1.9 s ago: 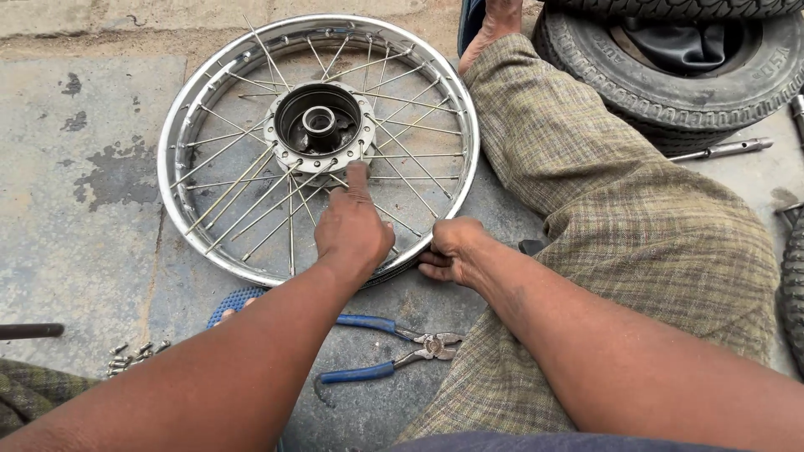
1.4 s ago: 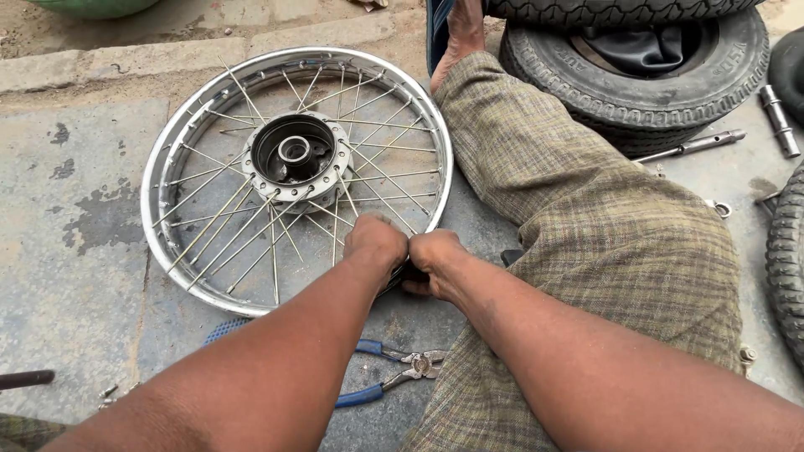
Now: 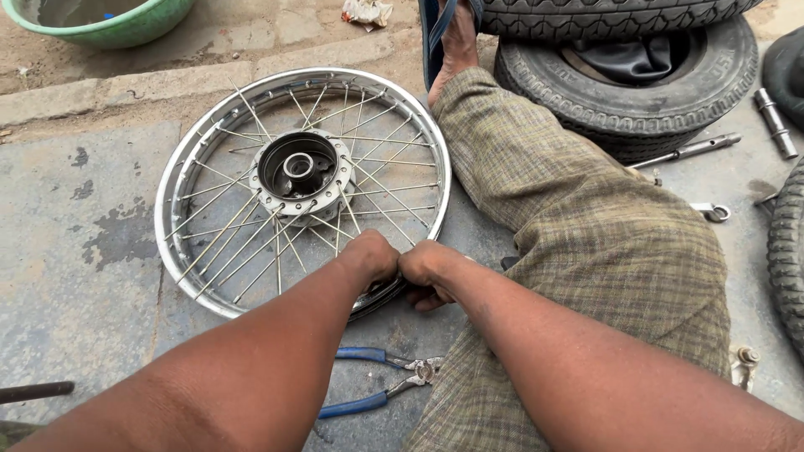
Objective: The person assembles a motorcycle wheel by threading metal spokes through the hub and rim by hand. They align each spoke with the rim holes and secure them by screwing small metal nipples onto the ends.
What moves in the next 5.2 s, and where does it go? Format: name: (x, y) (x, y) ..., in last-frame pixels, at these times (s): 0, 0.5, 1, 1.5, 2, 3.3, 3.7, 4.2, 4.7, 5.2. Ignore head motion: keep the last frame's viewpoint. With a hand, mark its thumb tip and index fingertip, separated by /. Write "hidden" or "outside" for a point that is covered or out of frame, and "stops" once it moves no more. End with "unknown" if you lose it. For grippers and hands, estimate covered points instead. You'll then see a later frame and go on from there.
spoked motorcycle wheel with chrome rim: (300, 180) (300, 180) (301, 180) (297, 181) (295, 183) (290, 195) (311, 214) (311, 214) (285, 193) (280, 197)
left hand: (398, 262)/(380, 266) (395, 252)/(374, 234) (387, 257)/(383, 256) (384, 270)/(374, 277) (389, 269)/(386, 271) (174, 406)/(160, 389) (302, 271)/(302, 282) (349, 263)/(329, 260) (361, 287)/(343, 292) (359, 285)/(348, 295)
right hand: (402, 266)/(401, 285) (403, 274)/(402, 288) (408, 274)/(405, 286) (403, 278)/(400, 288) (405, 279)/(405, 290) (369, 315)/(378, 314) (310, 307)/(292, 262) (349, 289)/(355, 305) (359, 331)/(358, 331) (360, 323)/(355, 323)

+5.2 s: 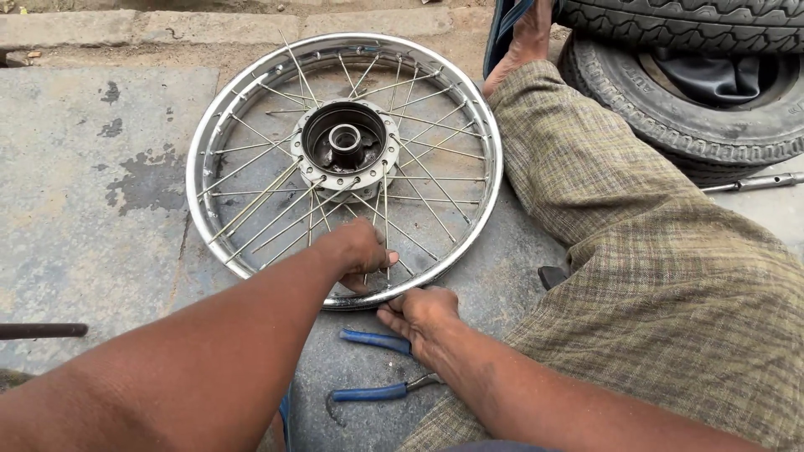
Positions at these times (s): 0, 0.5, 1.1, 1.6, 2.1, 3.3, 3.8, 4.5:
left hand: (400, 257)/(386, 265) (401, 260)/(379, 270) (404, 263)/(385, 275) (401, 284)/(402, 279) (411, 279)/(403, 272) (434, 292)/(432, 285) (444, 293)/(441, 289) (441, 292)/(437, 286)
right hand: (395, 295)/(390, 295) (400, 300)/(394, 295) (411, 290)/(402, 293) (388, 238)/(419, 226) (396, 233)/(422, 237) (397, 144)/(430, 127) (403, 147)/(430, 129) (405, 148)/(430, 131)

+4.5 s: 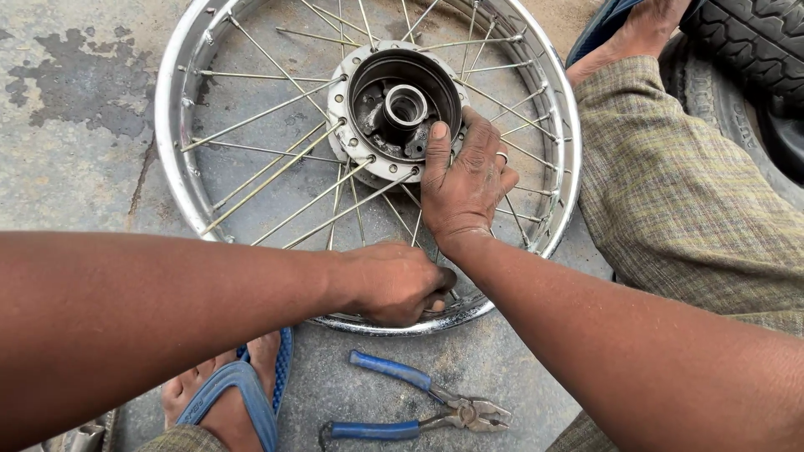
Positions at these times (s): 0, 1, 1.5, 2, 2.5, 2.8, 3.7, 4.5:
spoked motorcycle wheel with chrome rim: (391, 118) (387, 125) (371, 117) (391, 122) (379, 113) (386, 115) (377, 108) (373, 104)
left hand: (443, 309)/(434, 297) (445, 307)/(445, 292) (303, 191)/(300, 150) (351, 189)/(323, 171) (323, 175)/(298, 160) (342, 194)/(339, 204) (340, 197)/(354, 205) (323, 185)/(325, 203)
right hand: (437, 125)/(465, 110) (427, 129)/(454, 112) (506, 203)/(515, 220) (458, 255)/(473, 261) (449, 283)/(466, 274) (463, 286)/(470, 269) (364, 234)/(348, 249) (374, 231)/(367, 255)

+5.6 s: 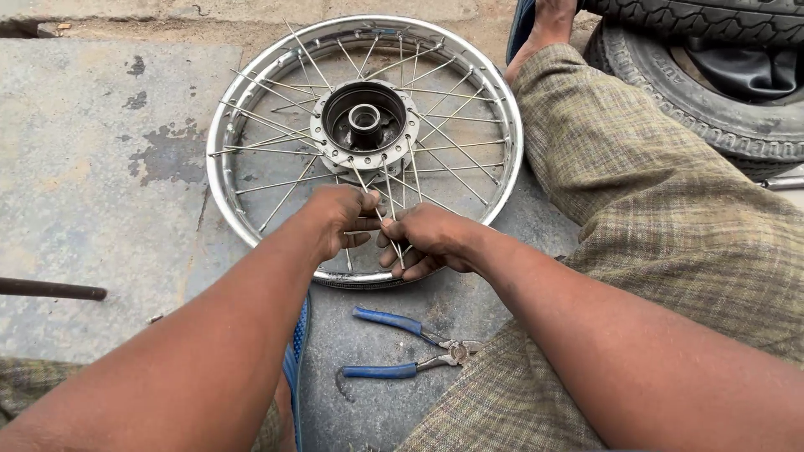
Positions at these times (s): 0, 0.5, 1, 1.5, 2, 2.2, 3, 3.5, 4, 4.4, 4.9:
spoked motorcycle wheel with chrome rim: (364, 133) (365, 134) (367, 134) (368, 133) (365, 132) (380, 136) (402, 125) (424, 114) (369, 126) stops
left hand: (372, 193)/(373, 205) (307, 180)/(301, 155) (367, 212)/(374, 227) (305, 155)/(278, 145) (362, 222)/(363, 231) (380, 230)/(382, 238) (370, 223)/(377, 217) (342, 222)/(344, 219) (447, 224)/(450, 225) (433, 231)/(437, 240) (429, 231)/(433, 240)
right hand: (385, 222)/(384, 246) (396, 215)/(394, 243) (381, 216)/(381, 247) (375, 222)/(389, 251) (430, 215)/(461, 242) (436, 264)/(457, 293) (225, 282)/(206, 276) (237, 317)/(218, 308) (503, 192)/(502, 185) (460, 264)/(457, 257) (452, 267)/(445, 260)

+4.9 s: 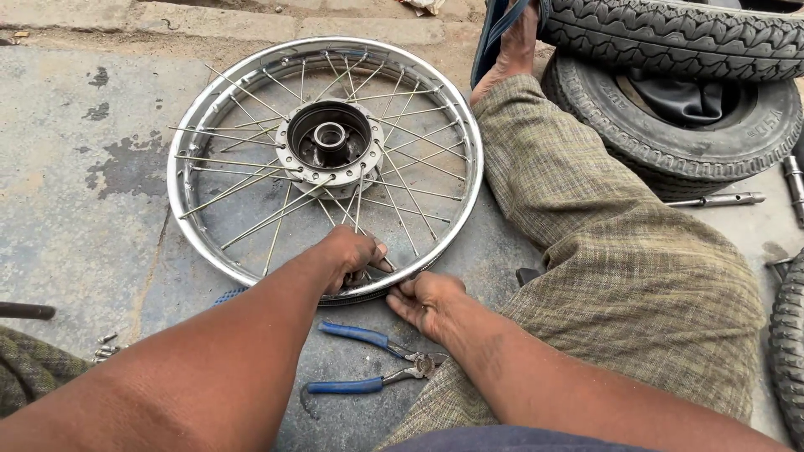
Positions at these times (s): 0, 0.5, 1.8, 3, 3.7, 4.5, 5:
spoked motorcycle wheel with chrome rim: (328, 151) (334, 150) (333, 147) (412, 135) (347, 150) stops
left hand: (385, 248)/(389, 256) (406, 262)/(389, 257) (353, 214)/(351, 232) (313, 245)/(301, 260) (425, 260)/(402, 254) (413, 260)/(393, 268) (416, 259)/(398, 266)
right hand: (406, 283)/(400, 276) (405, 283)/(396, 282) (429, 248)/(426, 261) (173, 355)/(163, 333) (445, 244)/(439, 236) (414, 293)/(409, 288) (416, 293)/(411, 284)

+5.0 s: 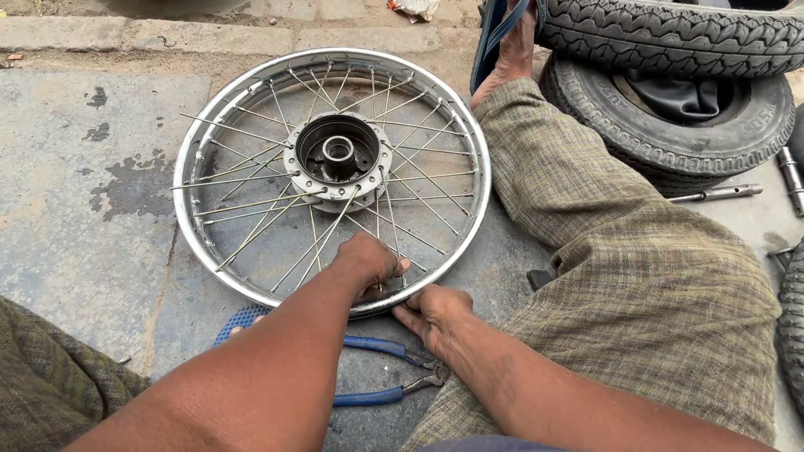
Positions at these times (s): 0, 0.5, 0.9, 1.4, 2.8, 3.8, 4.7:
spoked motorcycle wheel with chrome rim: (335, 164) (329, 166) (331, 167) (329, 170) (342, 169) (344, 157) (359, 162)
left hand: (411, 265)/(394, 274) (407, 269)/(388, 279) (404, 284)/(408, 265) (408, 287)/(414, 276) (418, 289)/(415, 284) (437, 284)/(435, 281) (406, 270)/(415, 248)
right hand: (413, 298)/(407, 290) (418, 278)/(414, 282) (414, 222)/(440, 217) (381, 245)/(405, 240) (397, 221)/(412, 235) (371, 167)/(403, 135) (379, 161)/(408, 144)

